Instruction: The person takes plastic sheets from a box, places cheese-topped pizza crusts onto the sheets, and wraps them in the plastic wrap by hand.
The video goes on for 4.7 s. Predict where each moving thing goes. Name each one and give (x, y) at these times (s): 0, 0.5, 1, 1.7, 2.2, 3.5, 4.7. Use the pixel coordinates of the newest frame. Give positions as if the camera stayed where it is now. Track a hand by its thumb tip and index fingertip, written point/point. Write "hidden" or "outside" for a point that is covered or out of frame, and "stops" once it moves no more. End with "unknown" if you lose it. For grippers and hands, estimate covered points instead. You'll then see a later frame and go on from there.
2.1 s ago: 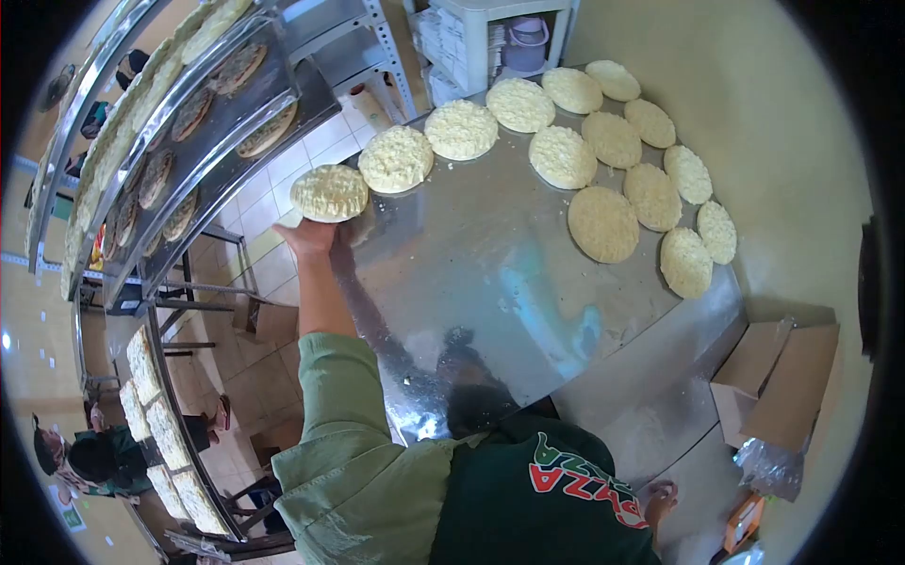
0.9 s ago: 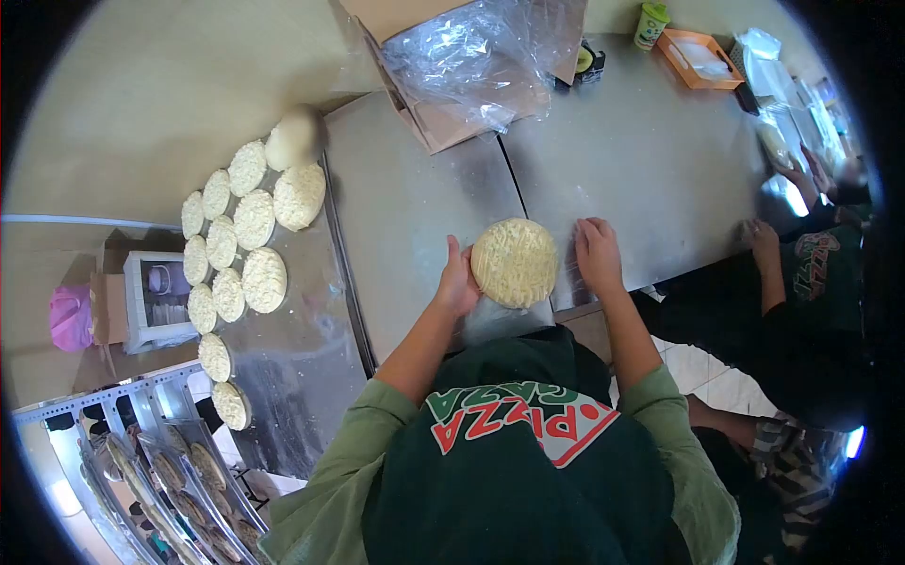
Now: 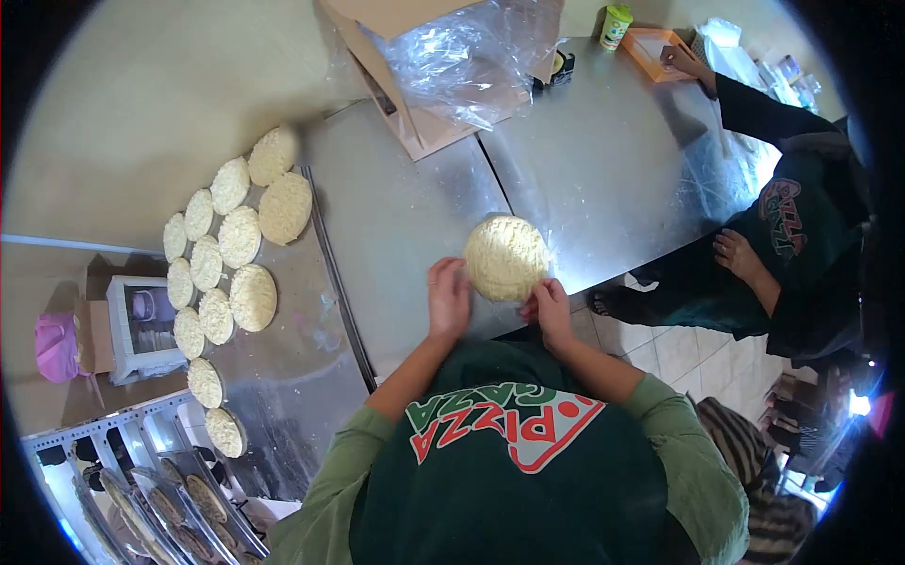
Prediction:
cheese-topped pizza crust: (506, 258) (508, 256) (513, 257) (504, 260) (592, 209) (647, 149) (647, 149)
clear plastic sheet: (505, 268) (527, 254) (521, 259) (505, 261) (595, 207) (647, 149) (647, 149)
clear plastic sheet: hidden hidden hidden hidden hidden (358, 171) (476, 234)
left hand: (471, 278)/(458, 257) (533, 287)/(511, 232) (503, 272)/(492, 235) (462, 272)/(444, 255) (539, 176)/(532, 126) (269, 210)/(280, 197) (398, 238)/(410, 248)
right hand: (530, 286)/(533, 289) (596, 213)/(618, 206) (596, 222)/(608, 211) (539, 248)/(547, 240) (611, 195)/(623, 189) (469, 105)/(457, 109) (507, 221)/(503, 220)

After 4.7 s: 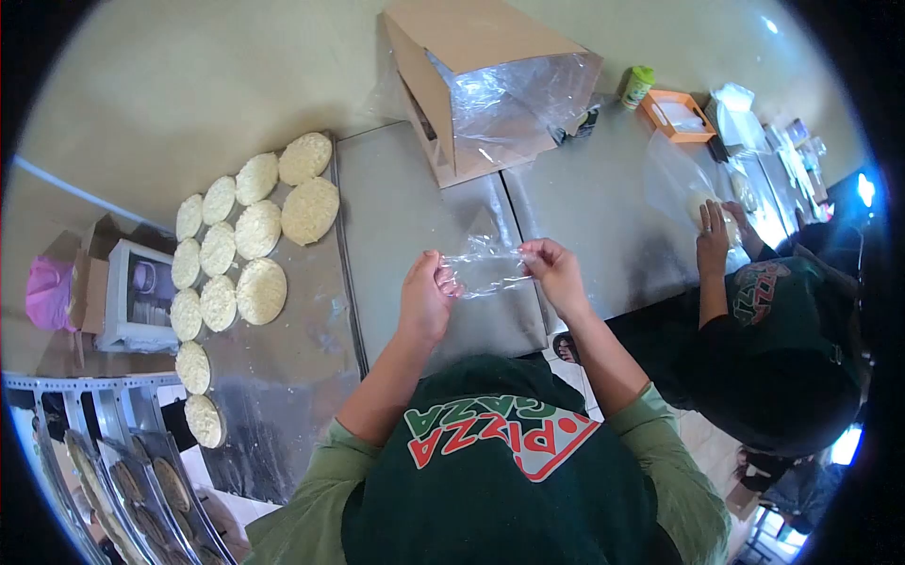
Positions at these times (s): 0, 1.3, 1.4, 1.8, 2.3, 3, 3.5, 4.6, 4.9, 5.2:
cheese-topped pizza crust: (262, 291) (262, 291) (262, 291) (262, 291) (262, 284) (509, 295) (529, 294) stops
clear plastic sheet: (488, 266) (531, 299) (534, 296) (534, 296) (534, 296) (534, 296) (508, 305) (532, 304) (517, 312) (536, 304)
left hand: (429, 253)/(439, 264) (519, 327)/(512, 275) (508, 333)/(490, 284) (285, 322)/(272, 324) (225, 329)/(248, 289) (447, 266)/(503, 270) (452, 283)/(441, 274) (502, 290)/(509, 277) (452, 313)/(445, 295) (507, 285)/(488, 259)
right hand: (527, 253)/(522, 251) (581, 284)/(576, 262) (570, 291)/(571, 266) (578, 287)/(578, 270) (569, 284)/(569, 265) (591, 285)/(592, 266) (505, 350)/(505, 335) (614, 288)/(620, 284) stops

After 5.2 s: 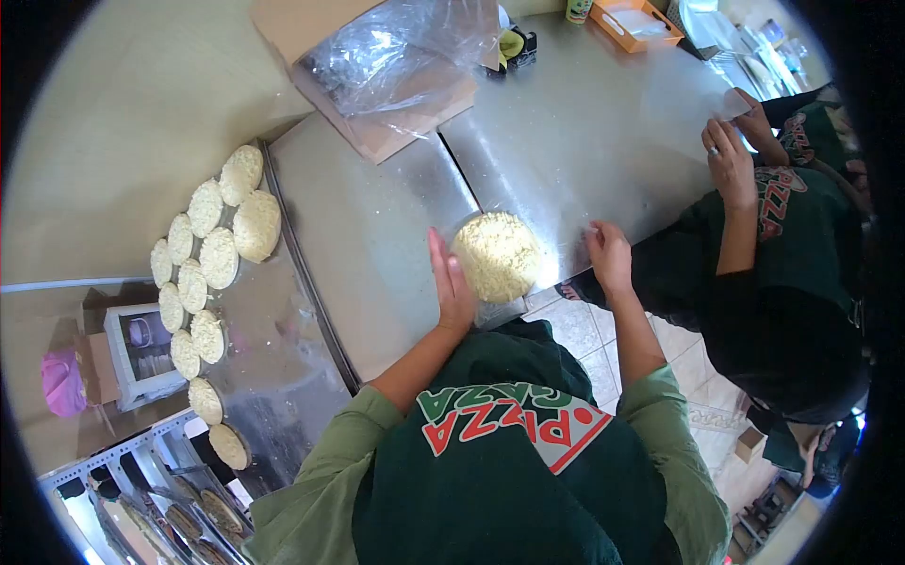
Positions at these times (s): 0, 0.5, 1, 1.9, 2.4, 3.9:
cheese-topped pizza crust: (496, 257) (496, 257) (504, 254) (507, 251) (497, 255) (622, 130)
clear plastic sheet: (509, 261) (516, 255) (509, 255) (510, 250) (497, 255) (622, 130)
left hand: (454, 260)/(430, 234) (449, 299)/(423, 268) (505, 258)/(468, 227) (500, 263)/(506, 227) (452, 273)/(436, 261) (204, 254)/(214, 246)
right hand: (591, 235)/(594, 226) (585, 241)/(587, 230) (553, 250)/(553, 230) (505, 300)/(498, 272) (530, 227)/(539, 221) (376, 96)/(371, 64)

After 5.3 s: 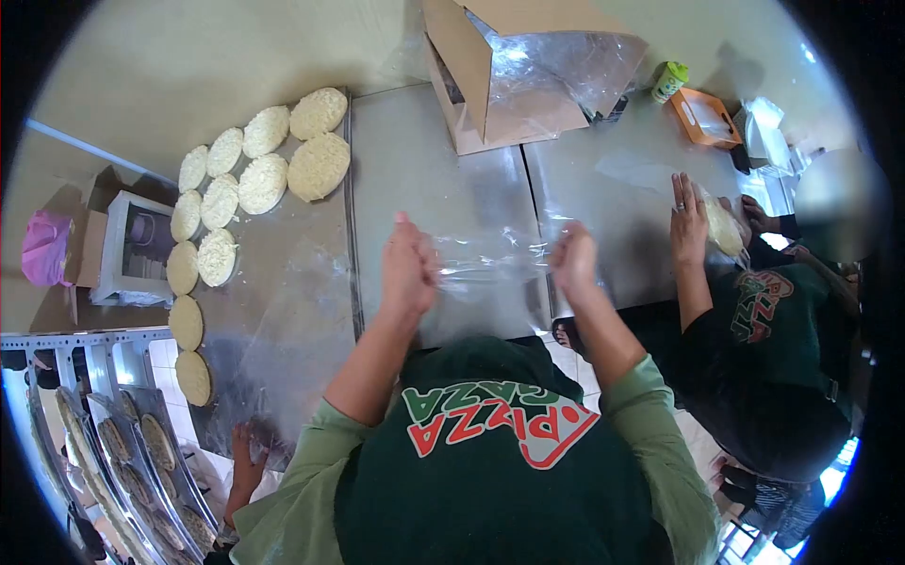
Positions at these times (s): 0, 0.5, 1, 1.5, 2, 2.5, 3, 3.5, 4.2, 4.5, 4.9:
cheese-topped pizza crust: (216, 257) (216, 257) (216, 257) (216, 257) (216, 257) (231, 243) (514, 254) (549, 263) stops
clear plastic sheet: (492, 266) (539, 285) (550, 276) (535, 283) (535, 283) (535, 283) (535, 283) (535, 283) (553, 277) (558, 275) (545, 265)
left hand: (404, 215)/(416, 245) (488, 230)/(477, 215) (531, 296)/(524, 239) (322, 212)/(304, 210) (191, 301)/(211, 283) (208, 267)/(227, 241) (451, 215)/(510, 228) (475, 247)/(454, 231) (542, 271)/(522, 244) (555, 269)/(541, 240) (548, 294)/(555, 247)
right hand: (567, 227)/(561, 226) (622, 243)/(621, 246) (605, 255)/(608, 238) (595, 261)/(596, 239) (589, 259)/(596, 241) (597, 260)/(601, 241) (612, 257)/(621, 239) (611, 272)/(622, 251) (625, 278)/(634, 272) (621, 282)/(626, 271) (558, 302)/(555, 273)

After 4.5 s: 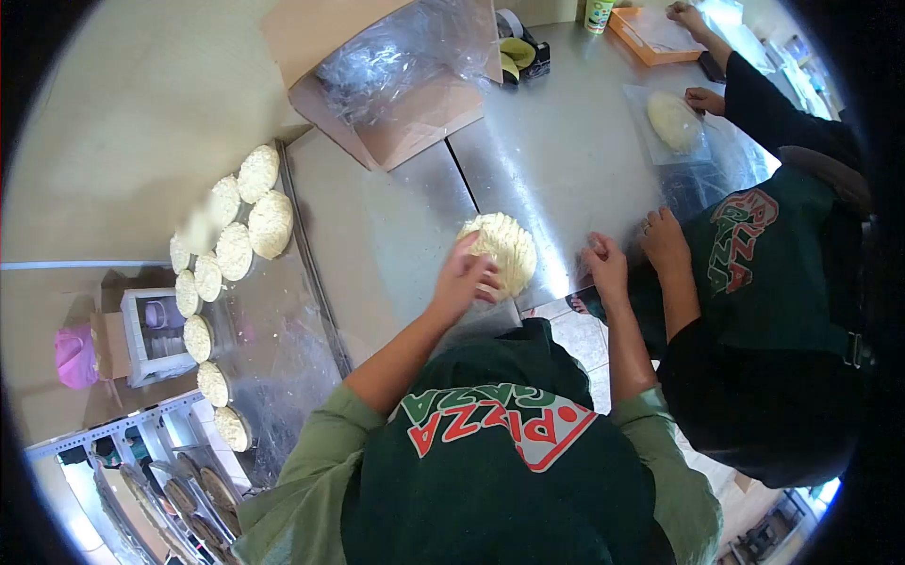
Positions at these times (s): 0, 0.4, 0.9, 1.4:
clear plastic sheet: (516, 260) (496, 254) (492, 251) (504, 239)
left hand: (489, 264)/(473, 235) (500, 286)/(492, 237) (486, 273)/(481, 236) (477, 244)/(468, 236)
right hand: (584, 250)/(590, 235) (506, 295)/(493, 267) (492, 302)/(490, 289) (519, 226)/(528, 213)

